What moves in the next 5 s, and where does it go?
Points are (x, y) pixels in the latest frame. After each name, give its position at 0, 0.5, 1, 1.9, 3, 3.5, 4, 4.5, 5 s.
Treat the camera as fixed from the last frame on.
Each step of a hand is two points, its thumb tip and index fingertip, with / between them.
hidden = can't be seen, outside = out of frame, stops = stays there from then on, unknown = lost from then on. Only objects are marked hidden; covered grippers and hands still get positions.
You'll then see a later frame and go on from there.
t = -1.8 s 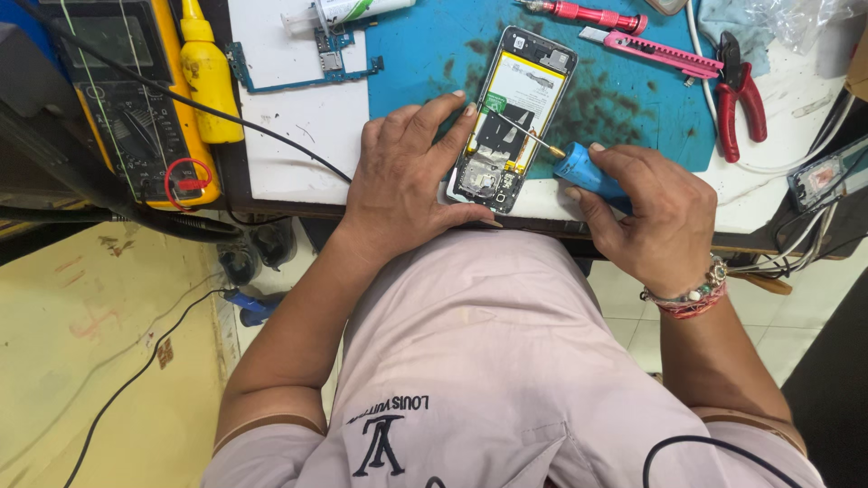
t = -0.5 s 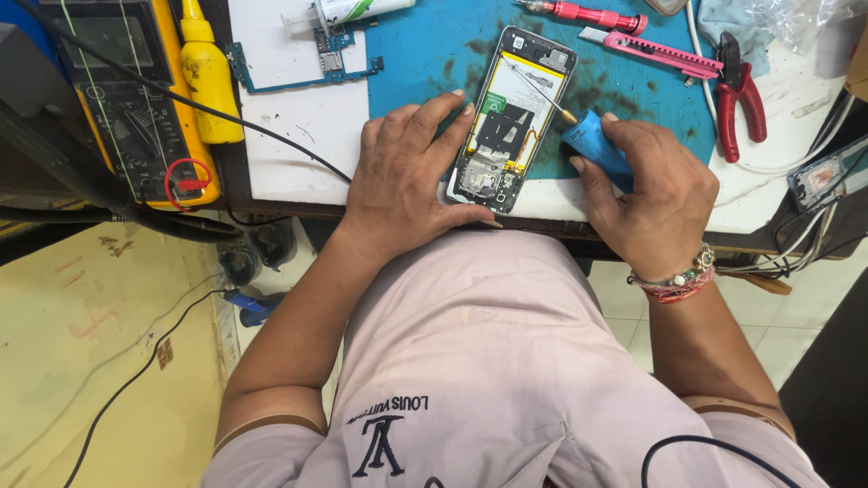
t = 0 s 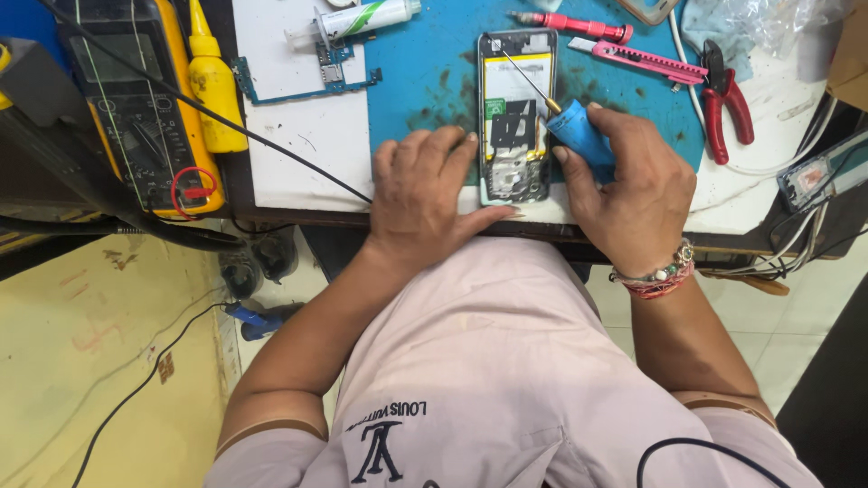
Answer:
opened smartphone with exposed battery: (517, 117) (538, 117) (477, 79) stops
blue rotary glue remover tool with metal rod: (575, 130) (598, 168) (530, 141) (554, 205) (564, 210) (568, 213) (573, 218) stops
left hand: (510, 215)/(467, 136) (500, 216)/(526, 38) (497, 175)/(422, 57) (486, 199)/(470, 141) (487, 197)/(483, 148) (486, 197)/(483, 148) (485, 196)/(479, 147) stops
right hand: (560, 149)/(594, 117) (593, 184)/(603, 150) (521, 167)/(549, 124) (539, 221)/(567, 187) (551, 226)/(579, 198) (553, 229)/(582, 199) (558, 235)/(588, 204) (562, 237)/(591, 208) (566, 240)/(592, 207)

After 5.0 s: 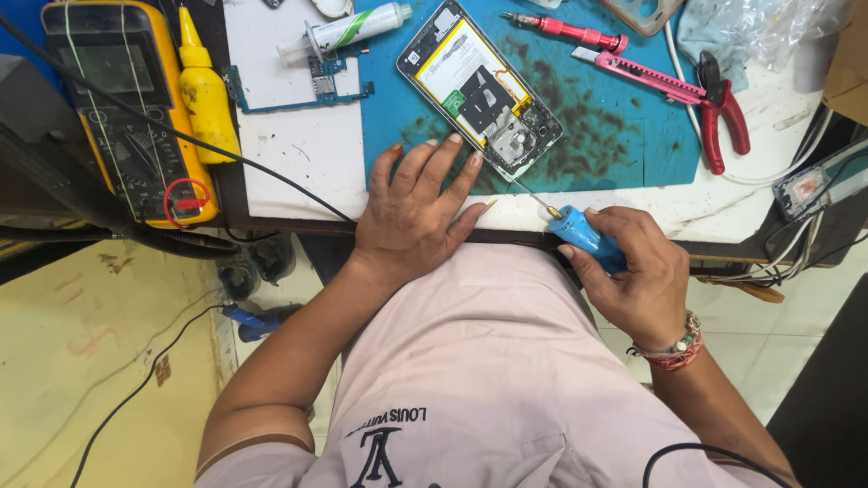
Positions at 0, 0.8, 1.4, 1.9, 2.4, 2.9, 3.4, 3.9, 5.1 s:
blue rotary glue remover tool with metal rod: (576, 230) (582, 225) (579, 226) (591, 220) (595, 219) (597, 217) (598, 217) (598, 219) (583, 223)
right hand: (565, 249)/(592, 217) (571, 244)/(595, 211) (570, 244)/(592, 211) (584, 241)/(605, 206) (588, 240)/(608, 207) (592, 241)/(608, 203) (593, 238)/(612, 203) (593, 242)/(610, 204) (575, 244)/(597, 209)

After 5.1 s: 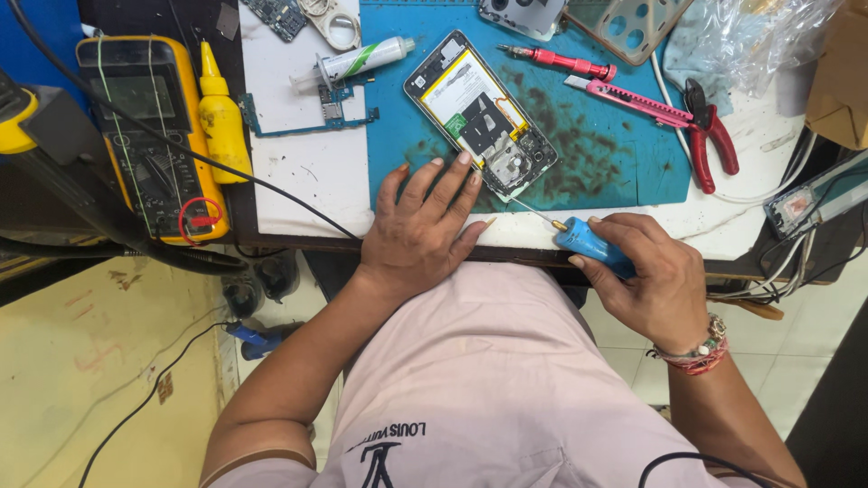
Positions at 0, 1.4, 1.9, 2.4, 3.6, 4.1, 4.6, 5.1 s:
blue rotary glue remover tool with metal rod: (582, 240) (533, 226) (536, 223) (540, 229) (555, 245) (536, 226) (538, 221) (556, 289)
left hand: (480, 223)/(472, 176) (482, 223)/(468, 173) (481, 223)/(469, 168) (481, 224)/(469, 169) (481, 224)/(471, 173) (483, 224)/(469, 170) (483, 226)/(471, 174) (469, 281)/(473, 270)
right hand: (574, 260)/(595, 227) (525, 241)/(546, 209) (525, 240)/(549, 206) (528, 246)/(554, 214) (545, 264)/(569, 235) (527, 245)/(549, 211) (529, 239)/(554, 203) (560, 318)/(556, 272)

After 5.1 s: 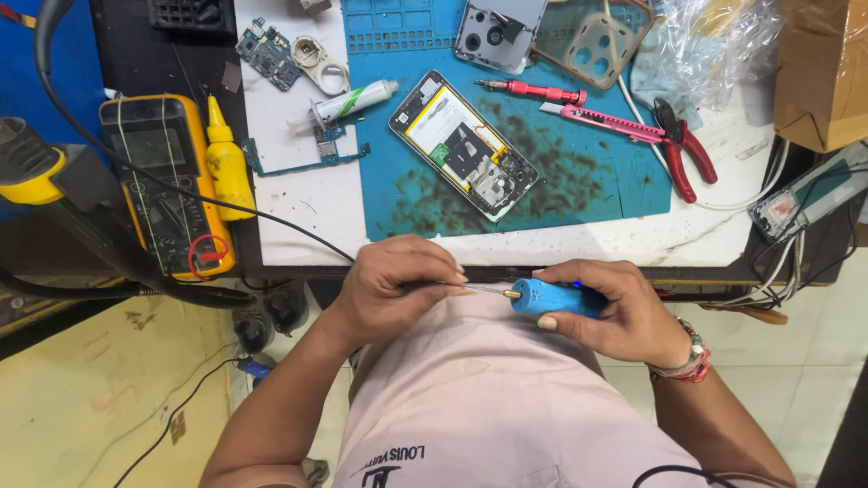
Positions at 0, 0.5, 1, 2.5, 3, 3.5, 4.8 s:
blue rotary glue remover tool with metal rod: (542, 298) (547, 296) (601, 237) (584, 215) (563, 207) (568, 209) (580, 215)
left hand: (454, 292)/(457, 281) (440, 272)/(438, 271) (454, 241)/(437, 243) (508, 213)/(494, 152) (511, 206)/(493, 140) (510, 203)/(496, 141) (512, 204)/(501, 146)
right hand: (547, 326)/(542, 282) (558, 328)/(549, 277) (591, 253)/(618, 221) (572, 230)/(601, 201) (552, 225)/(578, 192) (560, 226)/(582, 193) (571, 233)/(595, 201)

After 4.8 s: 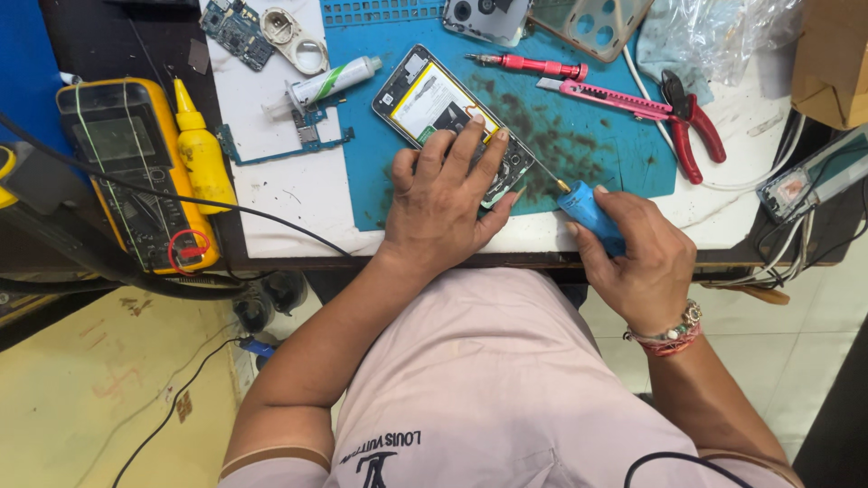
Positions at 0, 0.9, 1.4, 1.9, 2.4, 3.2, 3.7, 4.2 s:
blue rotary glue remover tool with metal rod: (585, 207) (567, 196) (545, 173) (529, 142) (581, 178) (586, 218) (590, 218) (604, 234)
left hand: (513, 197)/(500, 136) (511, 199)/(498, 138) (508, 200)/(491, 131) (510, 204)/(489, 128) (515, 206)/(494, 161) (520, 195)/(515, 146) (521, 194)/(511, 138) (520, 193)/(511, 137)
right hand: (575, 226)/(601, 193) (557, 216)/(582, 182) (539, 198)/(557, 160) (526, 168)/(541, 124) (566, 196)/(602, 164) (572, 234)/(604, 206) (577, 234)/(608, 207) (592, 250)/(621, 225)

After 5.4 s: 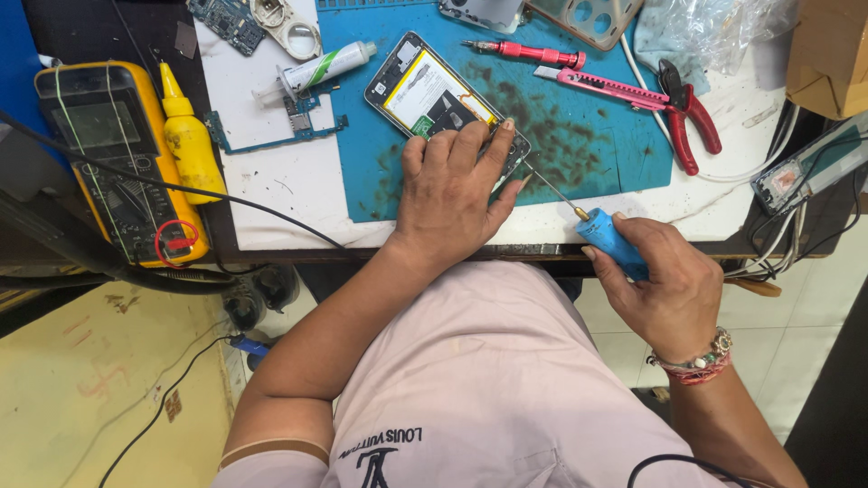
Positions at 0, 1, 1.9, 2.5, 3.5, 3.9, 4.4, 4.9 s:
blue rotary glue remover tool with metal rod: (602, 233) (602, 230) (592, 241) (585, 245) stops
left hand: (517, 185)/(508, 124) (517, 191)/(508, 122) (518, 207)/(508, 124) (514, 219)/(505, 125) stops
right hand: (591, 249)/(618, 222) (589, 244)/(621, 217) (578, 260)/(608, 231) (573, 263)/(601, 234) (571, 266)/(597, 239) (571, 267)/(596, 240) (566, 269)/(591, 241) (570, 266)/(598, 239)

